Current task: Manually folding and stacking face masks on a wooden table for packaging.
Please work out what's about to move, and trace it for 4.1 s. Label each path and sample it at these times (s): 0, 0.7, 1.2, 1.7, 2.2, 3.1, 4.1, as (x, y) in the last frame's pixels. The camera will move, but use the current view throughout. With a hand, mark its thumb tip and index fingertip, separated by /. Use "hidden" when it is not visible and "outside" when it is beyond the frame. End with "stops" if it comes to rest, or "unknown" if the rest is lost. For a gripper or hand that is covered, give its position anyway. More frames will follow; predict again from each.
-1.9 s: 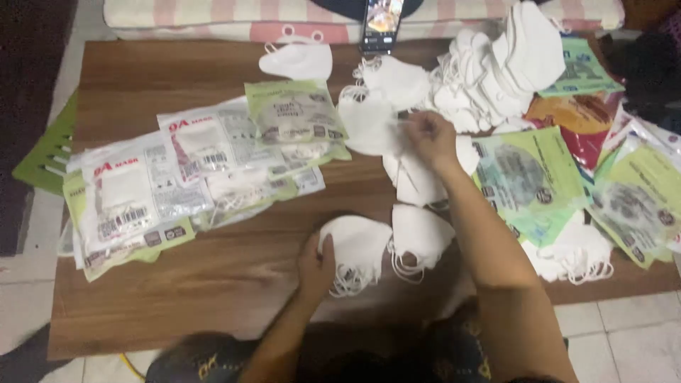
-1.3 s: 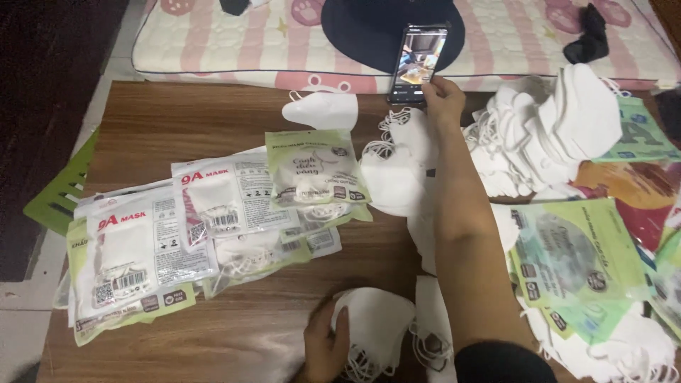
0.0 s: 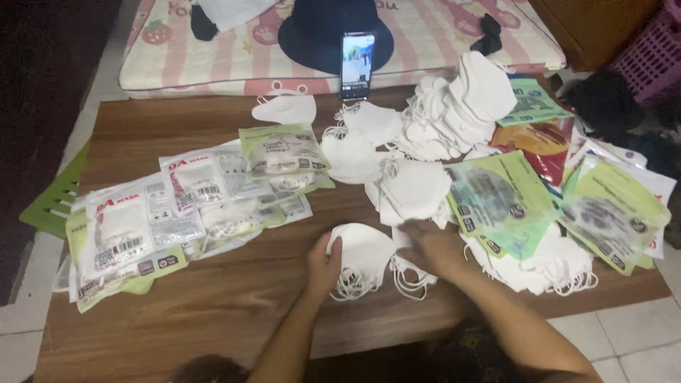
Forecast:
stack of white face masks: (360, 253) (316, 251) (311, 261) (294, 266) (334, 274) (323, 269) (334, 286)
white face mask: hidden (369, 255) (367, 255) (371, 235) (351, 281) hidden hidden
white face mask: hidden hidden hidden hidden hidden (368, 257) (361, 282)
left hand: (337, 237)/(341, 236) (287, 248)/(291, 240) (293, 273)/(285, 255) (286, 277)/(282, 265) (318, 266)/(322, 257) (300, 268)/(300, 262) (309, 279)/(319, 272)
right hand: (402, 253)/(400, 231) (392, 241)/(392, 230) (393, 214)/(383, 208) (393, 220)/(391, 211) (368, 264)/(365, 255) (372, 251)/(373, 228) (372, 253)/(369, 247)

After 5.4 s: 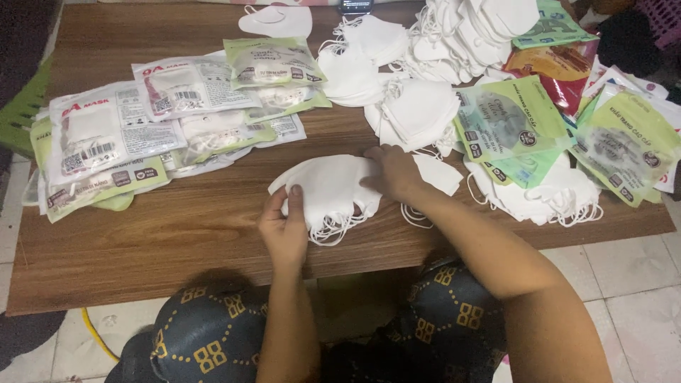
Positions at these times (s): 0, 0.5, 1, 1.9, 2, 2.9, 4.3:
stack of white face masks: (315, 189) (297, 185) (329, 202) (311, 187) (310, 185) (302, 186) (308, 191)
white face mask: (366, 186) (381, 159) (349, 203) hidden hidden hidden hidden
left hand: (297, 190)/(299, 185) (282, 189)/(282, 184) (306, 190)/(312, 186) (293, 189)/(293, 184) (292, 189)/(291, 184) (278, 190)/(276, 184) (272, 191)/(274, 186)
right hand: (364, 181)/(367, 156) (397, 138)/(397, 132) (357, 176)/(355, 172) (364, 182)/(368, 161) (362, 185)/(368, 163) (374, 171)/(370, 164) (366, 172)/(368, 156)

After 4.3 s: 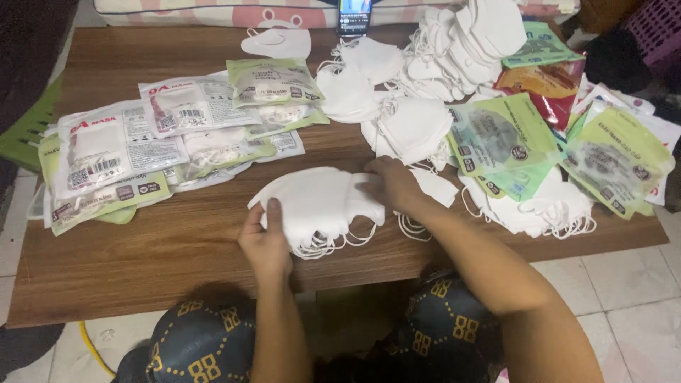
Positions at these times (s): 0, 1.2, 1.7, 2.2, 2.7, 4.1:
stack of white face masks: (306, 204) (325, 210) (322, 214) (324, 217) (342, 219) (332, 217)
left hand: (271, 205)/(273, 200) (279, 204)/(300, 191) (259, 219)/(288, 190) (283, 212)/(303, 189) (357, 241)/(313, 189) (313, 205)/(327, 194)
right hand: (363, 186)/(365, 171) (343, 211)/(340, 197) (338, 217)/(331, 196) (341, 221)/(332, 195) (352, 222)/(346, 195) (360, 201)/(351, 188)

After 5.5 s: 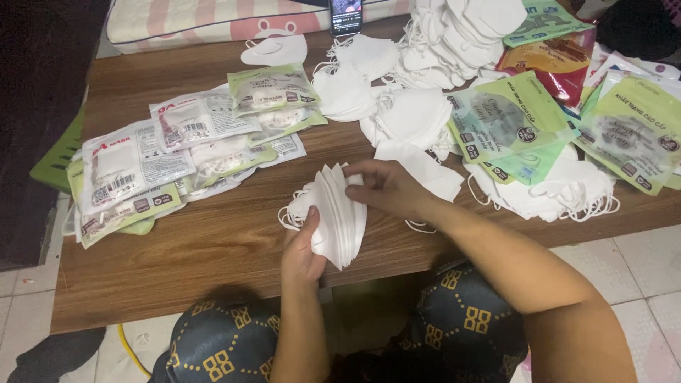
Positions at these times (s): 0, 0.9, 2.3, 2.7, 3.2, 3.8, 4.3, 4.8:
stack of white face masks: (335, 216) (337, 216) (337, 217) (336, 217) (334, 217) (336, 198) (329, 192) (289, 189)
left hand: (313, 208)/(317, 193) (314, 208)/(317, 192) (315, 209)/(317, 195) (315, 206)/(319, 192) (334, 215)/(319, 206) (359, 245)/(307, 183) (334, 217)/(313, 195) (304, 212)/(298, 195)
right hand: (352, 192)/(343, 174) (348, 197)/(338, 176) (344, 198)/(332, 180) (345, 206)/(334, 182) (349, 215)/(340, 185) (353, 201)/(345, 181) (379, 185)/(370, 160) (485, 169)/(484, 149)

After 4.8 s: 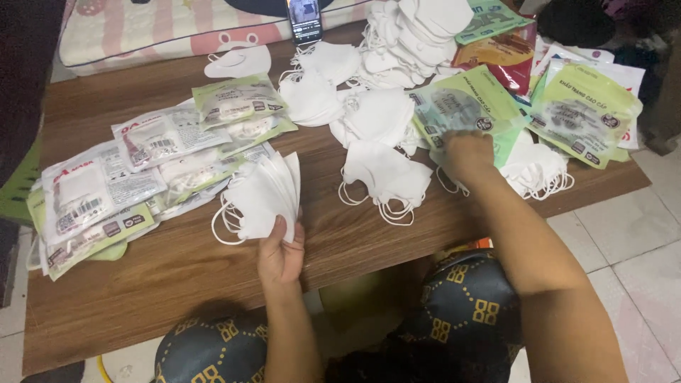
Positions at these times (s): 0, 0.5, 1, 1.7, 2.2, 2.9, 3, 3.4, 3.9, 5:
stack of white face masks: (264, 196) (231, 214) (288, 202) (355, 144) (352, 150) (310, 233) (311, 229) (317, 237) (319, 230) (308, 221)
light green mask pouch: (464, 109) (400, 103) (290, 261) (284, 246) (269, 241) (283, 263) (280, 266) (274, 262) (268, 257) (326, 226)
left hand: (282, 217)/(274, 201) (260, 226)/(240, 215) (313, 225)/(286, 214) (336, 237)/(313, 211) (304, 226)/(303, 221) (304, 223)/(302, 216) (298, 218)/(298, 212) (284, 223)/(290, 215) (302, 228)/(292, 211) (338, 231)/(321, 213)
right hand: (451, 159)/(448, 141) (402, 149)/(402, 141) (303, 211)/(301, 190) (362, 127)/(371, 124) (358, 133)/(361, 127) (306, 220)/(303, 207) (307, 214)/(305, 201) (311, 230)/(301, 214) (312, 217)/(315, 208) (349, 207)/(344, 204)

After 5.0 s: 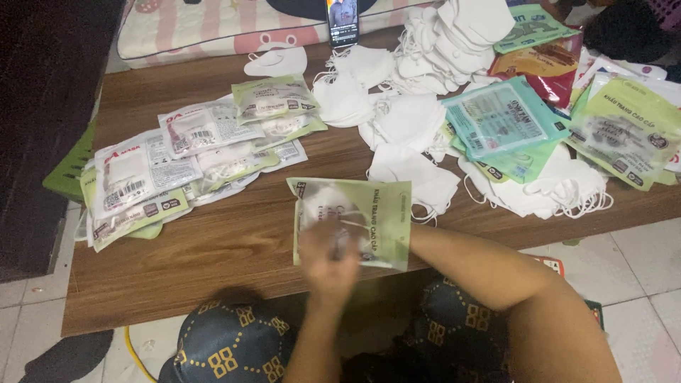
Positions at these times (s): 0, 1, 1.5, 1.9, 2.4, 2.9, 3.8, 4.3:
stack of white face masks: (334, 217) (205, 107) (196, 132) stops
light green mask pouch: (351, 223) (208, 106) (198, 128) stops
white face mask: (396, 166) (396, 166) (396, 171) (379, 173) (359, 211) (362, 226) (347, 223) (360, 227)
white face mask: hidden hidden hidden hidden (423, 195) (423, 195) (372, 203) (367, 218)
left hand: (364, 228)/(349, 209) (195, 127)/(194, 110) (319, 173)/(304, 153) (337, 198)/(335, 187) (325, 202)/(329, 191) (329, 206)/(336, 200) (325, 207)/(330, 201) (335, 206)/(343, 198)
right hand: (375, 207)/(370, 204) (406, 162)/(406, 152) (416, 183)/(419, 155) (402, 160)/(400, 154) (369, 188)/(366, 189) (365, 201)/(365, 205) (378, 188)/(371, 186) (369, 197)/(366, 197)

